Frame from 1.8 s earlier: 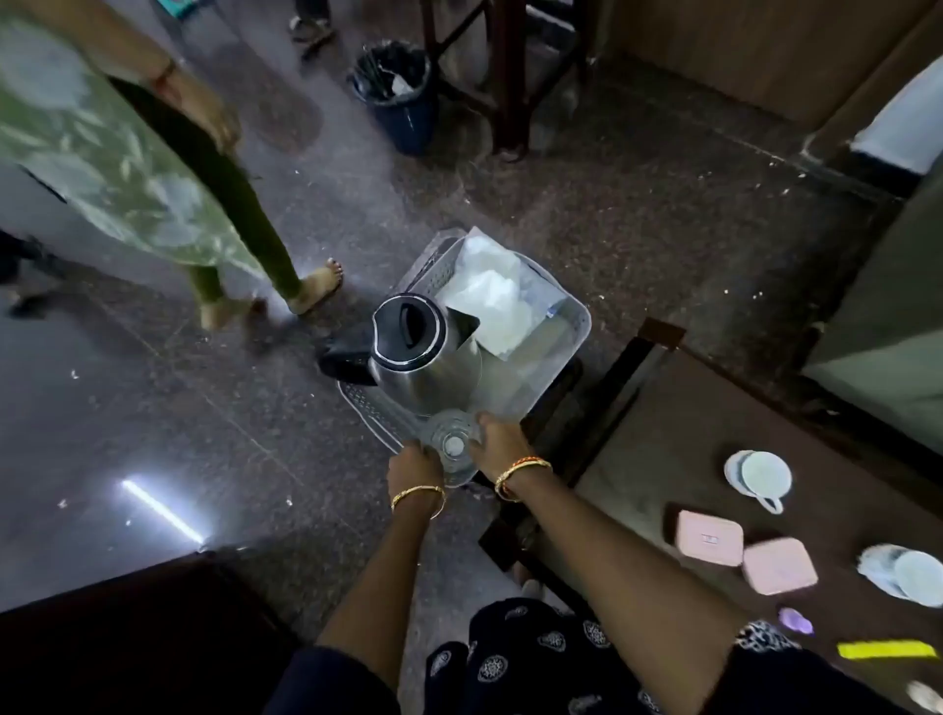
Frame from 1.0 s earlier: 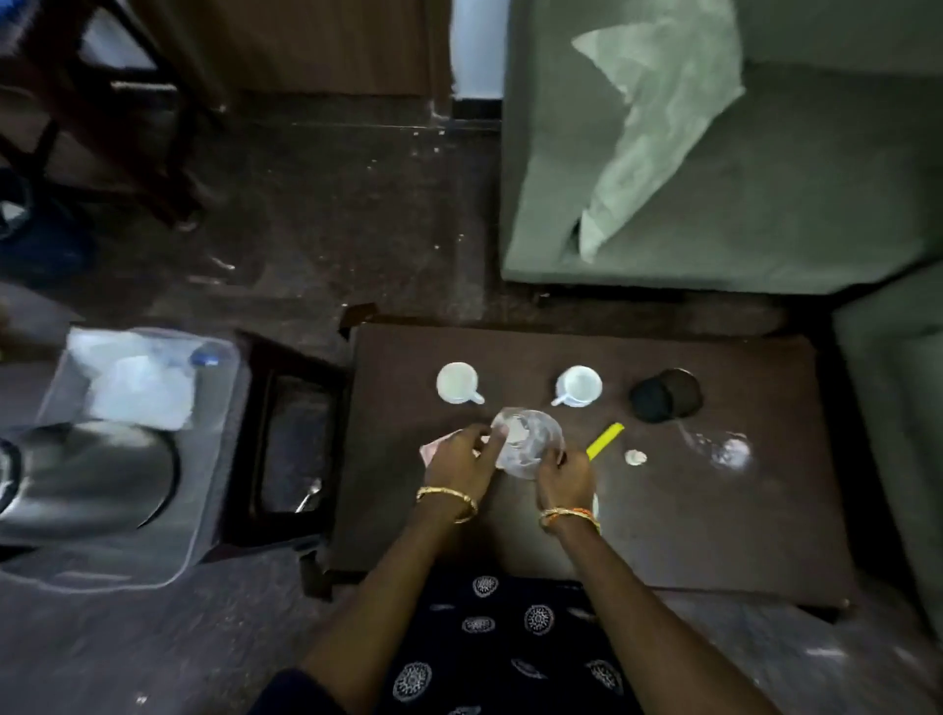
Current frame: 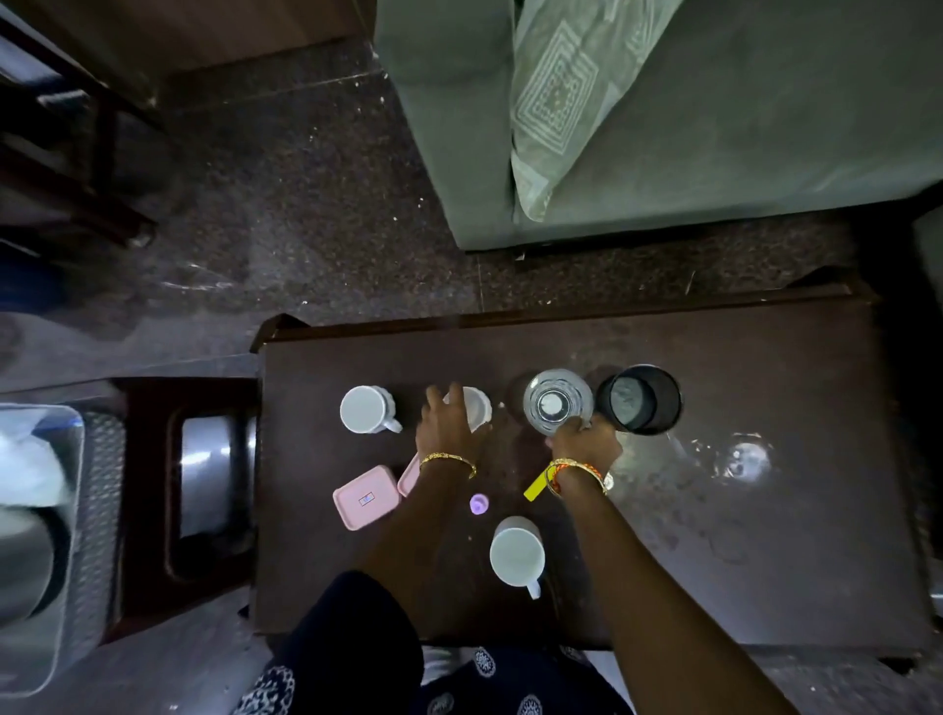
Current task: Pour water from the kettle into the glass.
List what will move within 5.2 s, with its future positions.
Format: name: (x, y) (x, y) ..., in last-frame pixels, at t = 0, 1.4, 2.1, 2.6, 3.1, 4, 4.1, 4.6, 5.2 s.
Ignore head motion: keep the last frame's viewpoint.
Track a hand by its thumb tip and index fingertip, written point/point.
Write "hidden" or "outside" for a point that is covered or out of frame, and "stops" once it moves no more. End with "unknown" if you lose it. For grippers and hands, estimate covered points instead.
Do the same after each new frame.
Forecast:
clear drinking glass: (557, 401) (534, 401) stops
steel electric kettle: (26, 563) (26, 563) (9, 546) (58, 526) outside (458, 520) (516, 522) (624, 473) (633, 455)
left hand: (490, 425)/(456, 392) (181, 591)/(168, 615) outside outside outside/(20, 679) (346, 585)/(372, 551) (415, 588)/(438, 545) (560, 586)/(544, 527) (576, 584)/(578, 543)
right hand: (572, 420)/(568, 427) (226, 553)/(233, 586) outside outside outside (304, 662)/outside (396, 649)/outside (562, 501)/(612, 544) (540, 436)/(597, 477)

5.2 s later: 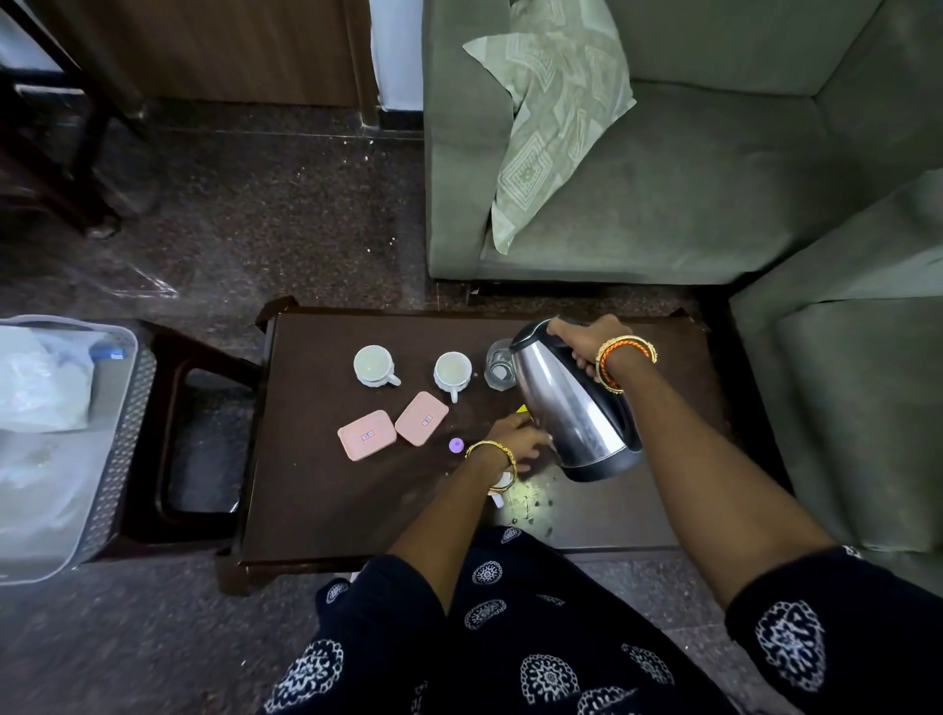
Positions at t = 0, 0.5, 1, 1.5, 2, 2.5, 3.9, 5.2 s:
steel electric kettle: (572, 401) (586, 408) (598, 414) (603, 417) (599, 418) (599, 421) (380, 407) outside
left hand: (549, 441)/(547, 424) (558, 437)/(549, 429) (561, 427)/(562, 433) (573, 413)/(566, 434) (570, 418)/(561, 436) (567, 418)/(560, 438) (306, 396)/(317, 428) unknown
right hand: (542, 326)/(568, 359) (554, 331)/(583, 361) (561, 331)/(592, 362) (567, 329)/(598, 359) (567, 334)/(597, 365) (563, 336)/(594, 365) (410, 373)/(413, 430) outside

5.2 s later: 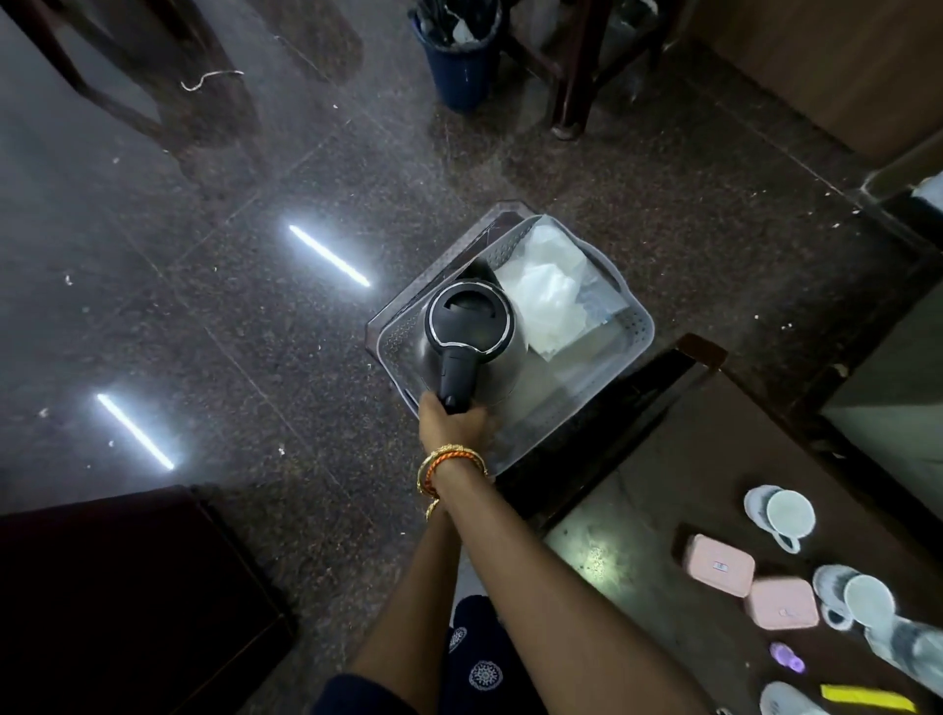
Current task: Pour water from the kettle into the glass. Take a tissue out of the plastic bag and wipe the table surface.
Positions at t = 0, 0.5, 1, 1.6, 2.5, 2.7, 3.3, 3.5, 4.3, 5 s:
clear plastic bag with blue zip: (557, 290) (557, 290) (557, 290) (554, 277) (780, 583) (840, 660) outside outside outside outside

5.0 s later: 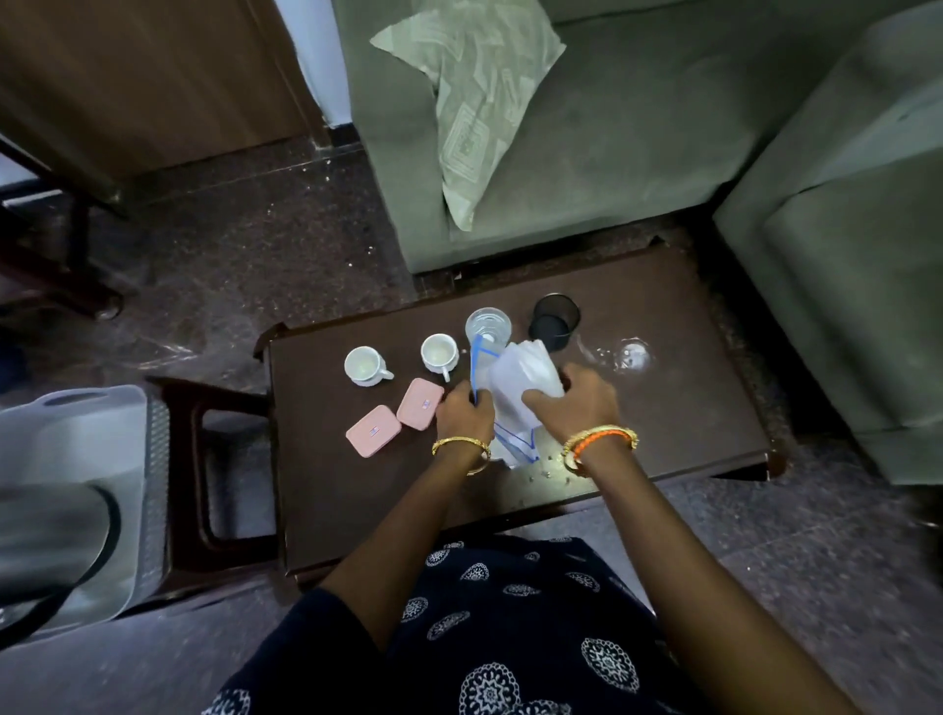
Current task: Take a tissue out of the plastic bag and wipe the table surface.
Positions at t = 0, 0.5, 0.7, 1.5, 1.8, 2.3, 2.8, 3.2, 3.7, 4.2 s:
clear plastic bag with blue zip: (498, 413) (588, 383) (568, 406) (547, 454) stops
white tissues: (525, 380) (728, 342) (688, 358) (552, 356) (536, 357) (554, 369) (579, 351) (579, 338) (565, 318) (575, 342)
left hand: (479, 392)/(482, 407) (570, 373)/(580, 369) (559, 413)/(565, 417) (527, 335)/(543, 342) (516, 336)/(543, 347) (519, 329)/(530, 342) (572, 329)/(553, 334) (564, 327)/(546, 333) (561, 322)/(553, 332) (554, 323)/(562, 327)
right hand: (530, 392)/(543, 392) (732, 367)/(752, 354) (699, 371)/(709, 367) (562, 399)/(558, 370) (525, 345)/(541, 338) (575, 351)/(578, 352) (585, 335)/(590, 338) (596, 321)/(616, 297) (558, 314)/(561, 320) (572, 315)/(574, 319)

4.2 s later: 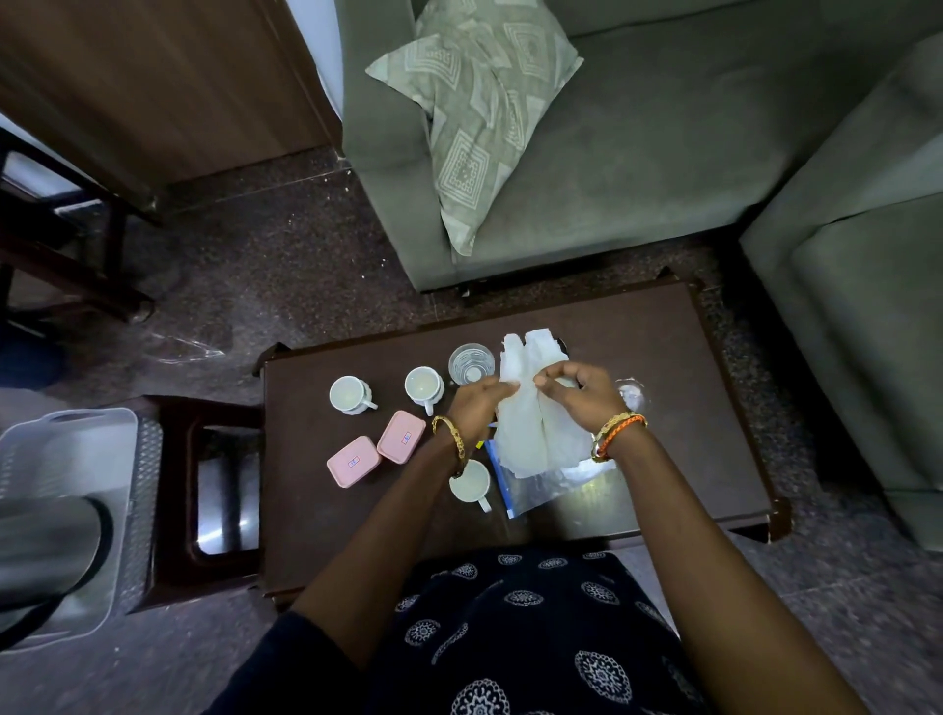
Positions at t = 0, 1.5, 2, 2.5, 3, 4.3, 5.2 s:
clear plastic bag with blue zip: (542, 486) (542, 486) (542, 486) (542, 486) (542, 486) (547, 460) (620, 446)
white tissues: (535, 405) (548, 405) (551, 390) (550, 336) (540, 338) (543, 349) (543, 349)
left hand: (514, 384)/(523, 388) (520, 369)/(534, 385) (523, 380)/(512, 383) (516, 342)/(510, 344) (547, 357)/(509, 329) (526, 445)/(494, 437) (470, 428)/(464, 429)
right hand: (533, 377)/(535, 381) (551, 393)/(567, 388) (568, 386)/(594, 371) (575, 336)/(571, 329) (561, 351)/(566, 338) (582, 445)/(607, 435) (545, 427)/(543, 423)

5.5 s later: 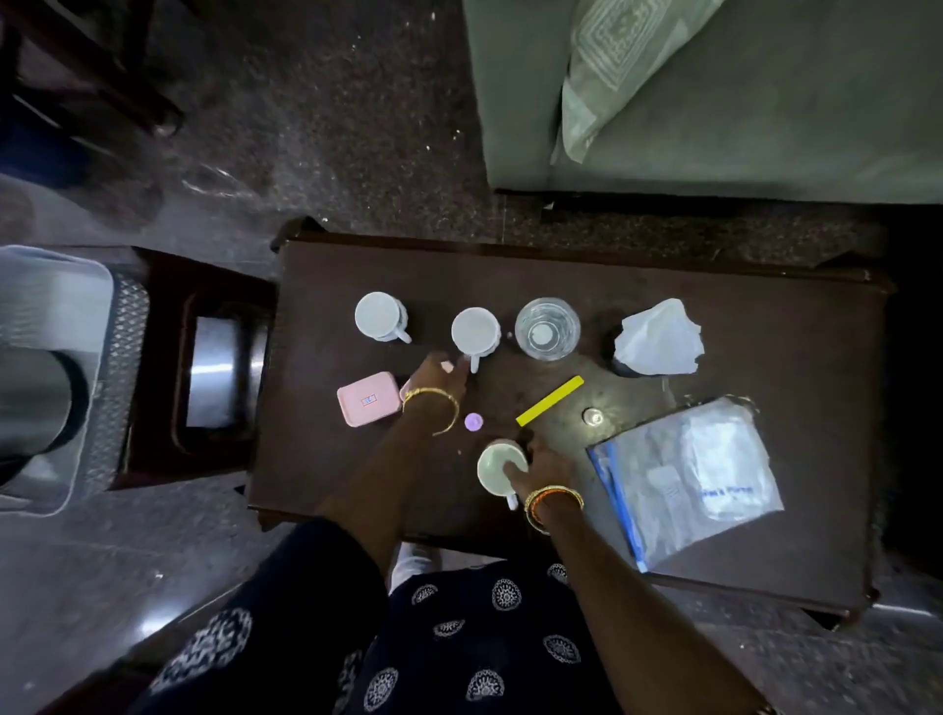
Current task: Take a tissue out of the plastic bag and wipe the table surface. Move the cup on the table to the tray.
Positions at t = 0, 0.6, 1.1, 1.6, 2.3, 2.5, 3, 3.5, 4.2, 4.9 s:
small white cup: (476, 332) (461, 331) (104, 340) (34, 302) (40, 291) stops
large white mug: (501, 467) (503, 455) (200, 331) (66, 286) (82, 297) stops
small white cup: (380, 317) (380, 317) (380, 317) (380, 317) (380, 317) (380, 317) (380, 317) (381, 314) outside (4, 284)
left hand: (466, 354)/(458, 370) (449, 344)/(464, 365) (100, 363)/(136, 377) (29, 319)/(67, 331) (38, 309)/(50, 325) (27, 316)/(19, 320) (328, 327)/(335, 324) (355, 313)/(360, 311) (100, 347)/(104, 353) (103, 356)/(108, 355)
right hand: (505, 464)/(523, 449) (520, 460)/(525, 438) (213, 335)/(224, 319) (61, 289)/(98, 277) (83, 288)/(106, 276) (69, 265)/(94, 287) (383, 316)/(406, 318) (390, 322)/(403, 337) outside (4, 273)/(25, 244)

